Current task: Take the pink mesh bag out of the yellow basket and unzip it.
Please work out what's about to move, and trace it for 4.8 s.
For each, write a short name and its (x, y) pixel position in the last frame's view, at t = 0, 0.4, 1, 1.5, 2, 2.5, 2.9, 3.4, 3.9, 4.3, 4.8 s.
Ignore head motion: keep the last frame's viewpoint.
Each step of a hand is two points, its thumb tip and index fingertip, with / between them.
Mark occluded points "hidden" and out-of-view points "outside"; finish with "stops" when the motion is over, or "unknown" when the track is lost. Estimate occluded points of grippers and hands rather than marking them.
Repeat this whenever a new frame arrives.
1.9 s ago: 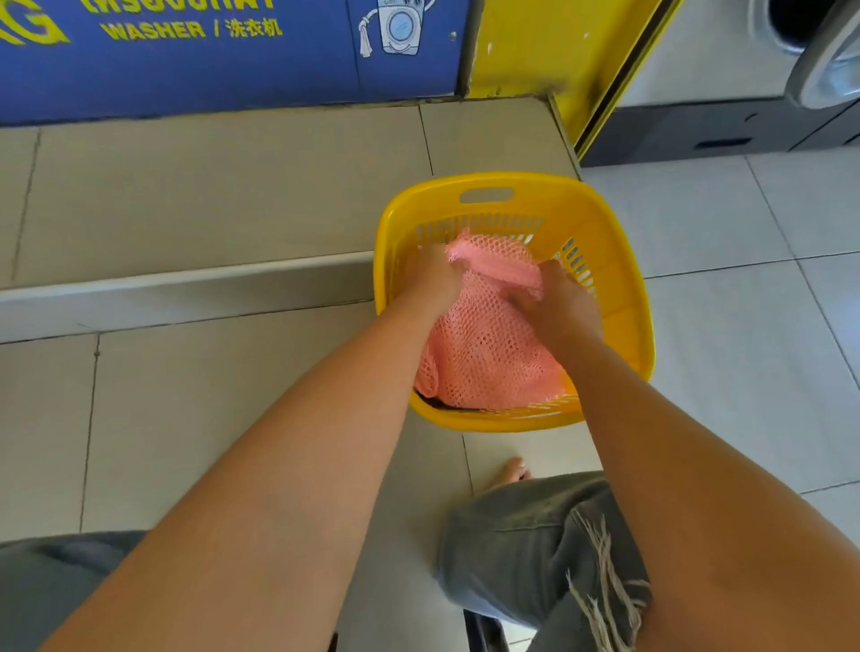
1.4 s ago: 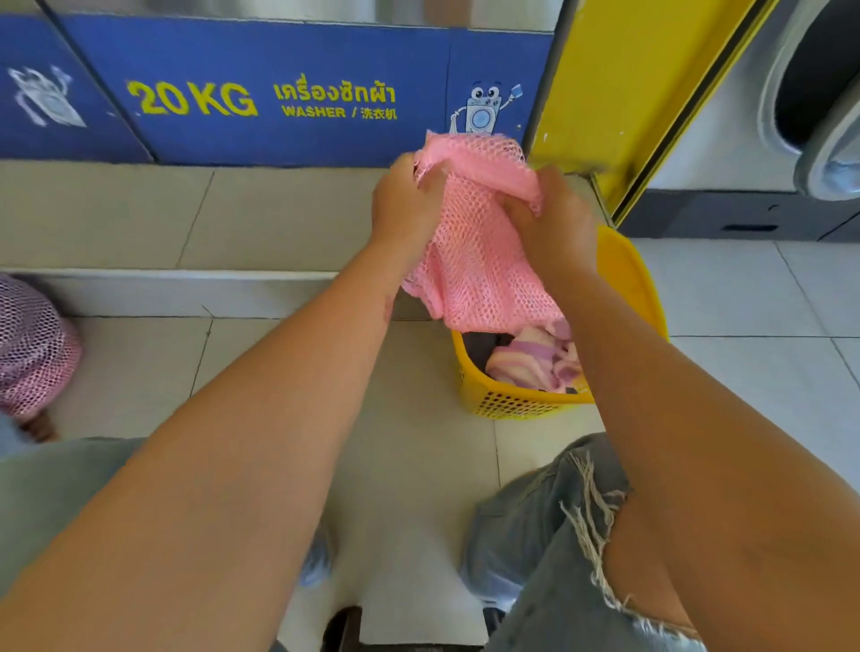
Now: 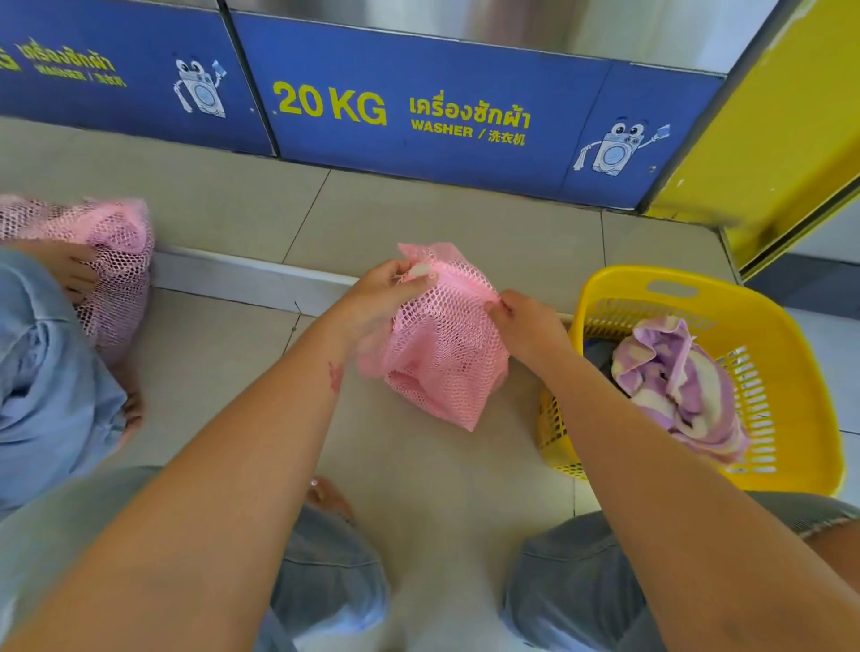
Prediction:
pink mesh laundry bag: (443, 336) (439, 349) (421, 335) (438, 368) (424, 354) (440, 359) (430, 347) (426, 381) (426, 383) (428, 379) (431, 387)
left hand: (437, 281)/(429, 271) (437, 285)/(440, 271) (356, 268)/(355, 262) (452, 302)/(444, 295) (358, 325)/(354, 313) (435, 308)/(427, 314) (368, 318)/(369, 318) (446, 314)/(434, 312) (436, 325)/(435, 322) (364, 274)/(367, 286) (380, 374)/(350, 361)
right hand: (490, 305)/(500, 319) (457, 284)/(459, 292) (505, 294)/(501, 300) (472, 298)/(470, 301) (512, 294)/(509, 300) (486, 289)/(484, 295) (542, 279)/(539, 273) (469, 297)/(466, 340) (477, 317)/(471, 323) (521, 314)/(512, 319) (535, 300)/(533, 308)

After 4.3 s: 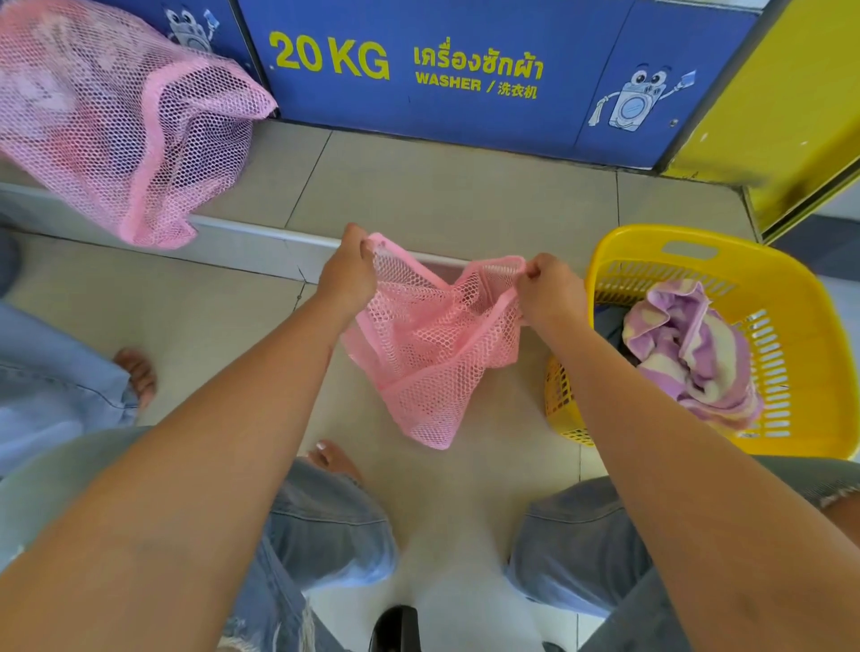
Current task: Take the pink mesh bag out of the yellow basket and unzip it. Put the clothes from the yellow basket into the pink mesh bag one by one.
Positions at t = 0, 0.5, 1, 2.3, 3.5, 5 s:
pink mesh laundry bag: (433, 343) (436, 351) (432, 313) (477, 319) (481, 315) (460, 321)
purple and white striped cloth: (691, 352) (691, 352) (691, 352) (691, 352) (638, 240) (606, 301)
left hand: (367, 234)/(369, 248) (384, 338)/(354, 326) (356, 241)/(377, 234) (466, 220)/(466, 193) (478, 217)/(483, 192) (515, 205)/(517, 174)
right hand: (529, 275)/(521, 281) (544, 261)/(542, 270) (536, 263)/(541, 265) (607, 277)/(643, 239) (651, 163)/(649, 172) (573, 232)/(588, 240)

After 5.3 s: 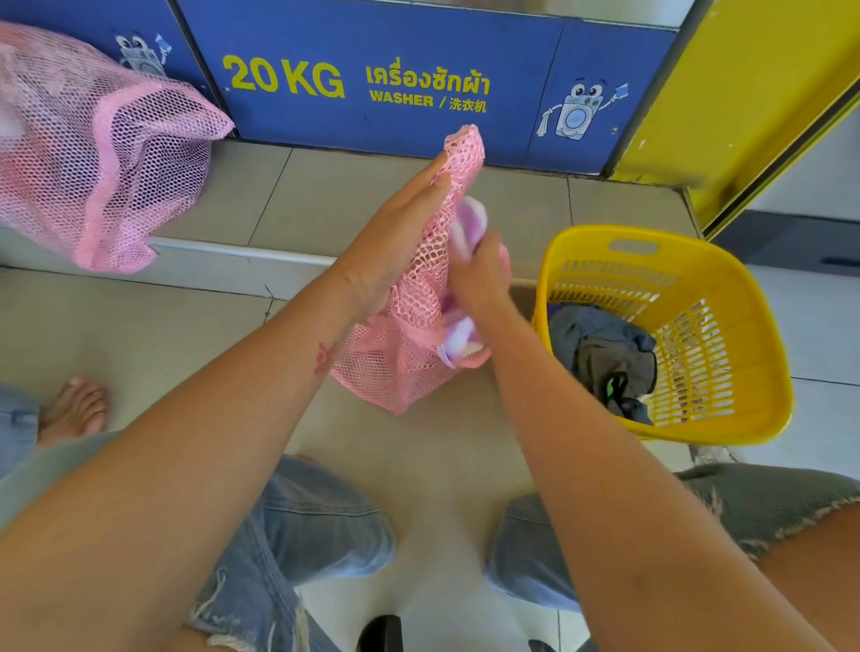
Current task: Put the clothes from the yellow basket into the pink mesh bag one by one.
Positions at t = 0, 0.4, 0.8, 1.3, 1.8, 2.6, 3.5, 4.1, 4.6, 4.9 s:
pink mesh laundry bag: (410, 309) (382, 313) (388, 309) (415, 327) (439, 322) (398, 318) (391, 307) (435, 322) stops
purple and white striped cloth: (464, 282) (431, 362) (438, 337) (473, 358) stops
gray garment with black and green trim: (615, 374) (615, 374) (615, 374) (615, 374) (606, 368) (469, 284) (420, 345) (446, 350) stops
slate blue garment: (585, 329) (585, 329) (585, 329) (585, 329) (585, 329) (585, 329) (585, 329) (585, 329) (580, 351) (590, 346)
left hand: (451, 184)/(461, 160) (396, 180)/(403, 155) (339, 198)/(343, 181) (400, 213)/(396, 195) (427, 212)/(419, 197) (385, 200)/(381, 185) (363, 208)/(359, 197) (414, 208)/(409, 192) (423, 209)/(415, 195) (425, 210)/(414, 194)
right hand: (449, 238)/(467, 242) (414, 361)/(430, 378) (467, 313)/(472, 337) (539, 264)/(554, 242) (589, 372)/(611, 372) (475, 262)/(481, 253) (415, 348)/(418, 319) (569, 311)/(618, 289) (554, 351)/(578, 319) (601, 289)/(610, 296)

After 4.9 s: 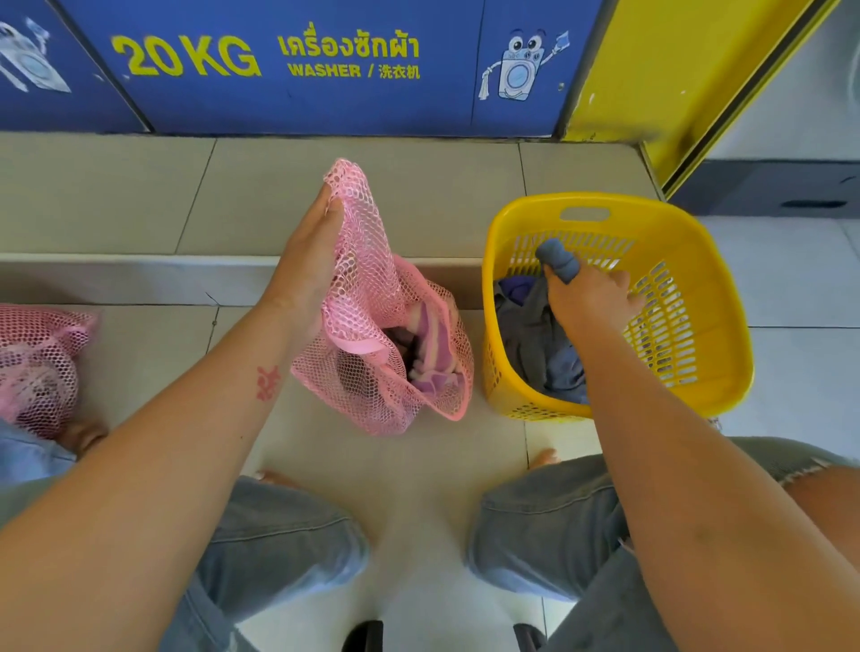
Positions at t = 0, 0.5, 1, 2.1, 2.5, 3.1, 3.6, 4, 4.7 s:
pink mesh laundry bag: (379, 323) (361, 326) (332, 316) (344, 317) (323, 313) (319, 299) (319, 318) (322, 320) (323, 287)
slate blue garment: (542, 329) (556, 238) (449, 310) (452, 332) (386, 379) (376, 354) (360, 326) (361, 317) (401, 321)
left hand: (341, 199)/(334, 181) (305, 192)/(305, 166) (302, 186)/(309, 170) (306, 185)/(308, 170) (311, 186)/(312, 165) (270, 185)/(273, 172) (269, 205)/(270, 193) (284, 215)/(287, 197) (248, 179)/(253, 169)
right hand: (554, 263)/(566, 269) (664, 16)/(668, 24) (350, 281)/(365, 289) (464, 250)/(498, 228) (378, 320)/(355, 292) (365, 397)/(442, 341) (407, 316)/(418, 299) (387, 278)/(401, 269) (393, 365)/(381, 336)

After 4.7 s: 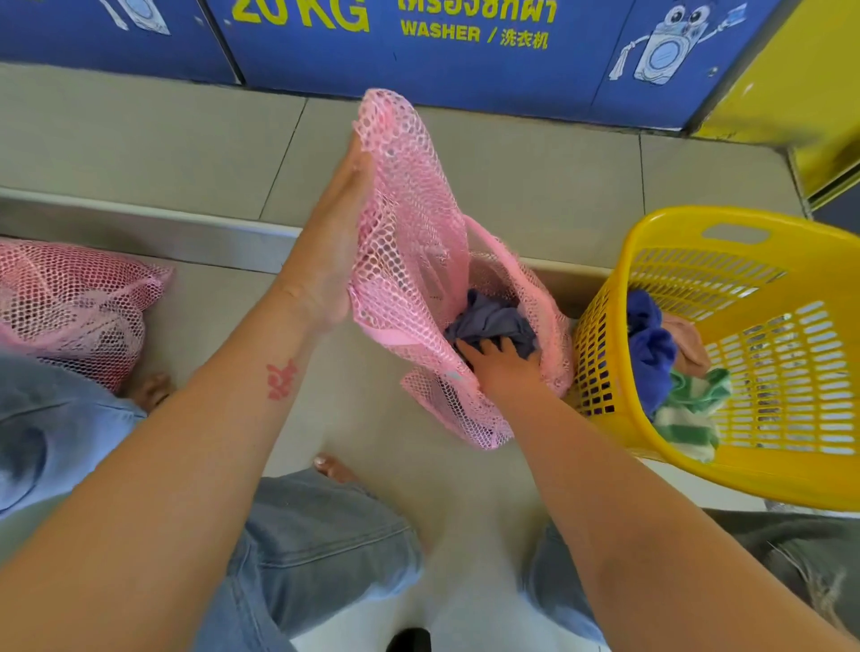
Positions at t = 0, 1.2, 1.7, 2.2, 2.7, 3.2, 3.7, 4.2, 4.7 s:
pink mesh laundry bag: (437, 289) (503, 323) (502, 333) (465, 341) (450, 317) (451, 321) (451, 319) (453, 320) (486, 359)
slate blue garment: (490, 325) (483, 342) (483, 342) (483, 342) hidden hidden hidden hidden hidden
royal blue cloth: (648, 350) (631, 356) (676, 321) (537, 274) (506, 344) (474, 336) (467, 300) (470, 325) (481, 337)
left hand: (384, 159)/(376, 144) (467, 199)/(458, 174) (464, 204)/(454, 174) (431, 203)/(446, 180) (424, 197)/(419, 169) (419, 197)/(413, 171) (421, 200)/(414, 173) (410, 211)/(407, 186) (449, 236)/(437, 205)
right hand: (473, 371)/(462, 337) (603, 391)/(615, 314) (698, 278)/(719, 261) (500, 254)/(526, 231) (448, 359)/(462, 311) (523, 373)/(540, 339) (431, 335)/(428, 313) (460, 369)/(466, 319) (591, 313)/(611, 255)

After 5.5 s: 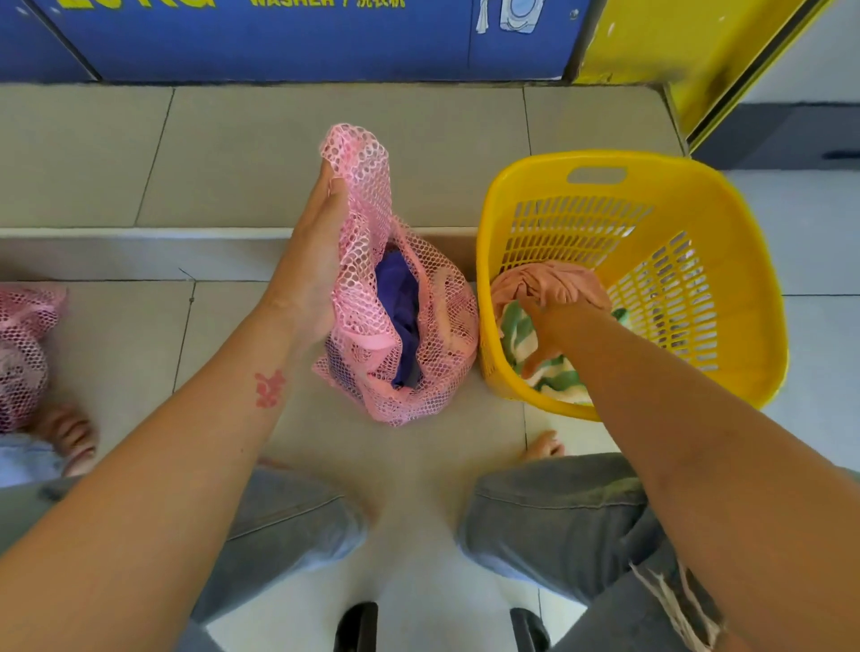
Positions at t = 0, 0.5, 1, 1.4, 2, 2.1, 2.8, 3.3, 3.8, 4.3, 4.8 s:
pink mesh laundry bag: (390, 298) (386, 296) (360, 325) (327, 357) (306, 326) (305, 325) (299, 313) (290, 333) (286, 291) (306, 322) (313, 318)
green and white striped cloth: (544, 356) (545, 354) (543, 252) (351, 292) (372, 343) (377, 343) (373, 327) (307, 328) (345, 286) (348, 303) (344, 280)
left hand: (346, 182)/(344, 159) (332, 179)/(331, 161) (265, 200)/(272, 174) (255, 203)/(271, 170) (248, 192)/(256, 164) (249, 194)/(261, 167) (223, 199)/(232, 174) (233, 211)/(247, 178) (205, 182)/(210, 149) (223, 218)/(222, 179) (233, 215)/(228, 178)
right hand: (513, 382)/(517, 292) (536, 321)/(535, 298) (572, 151)/(582, 119) (316, 212)/(343, 195) (355, 278)/(360, 233) (363, 284)/(395, 198) (421, 340)/(420, 287) (284, 251)/(295, 224) (379, 328)/(368, 283) (388, 353)/(426, 311) (327, 334)/(330, 305)

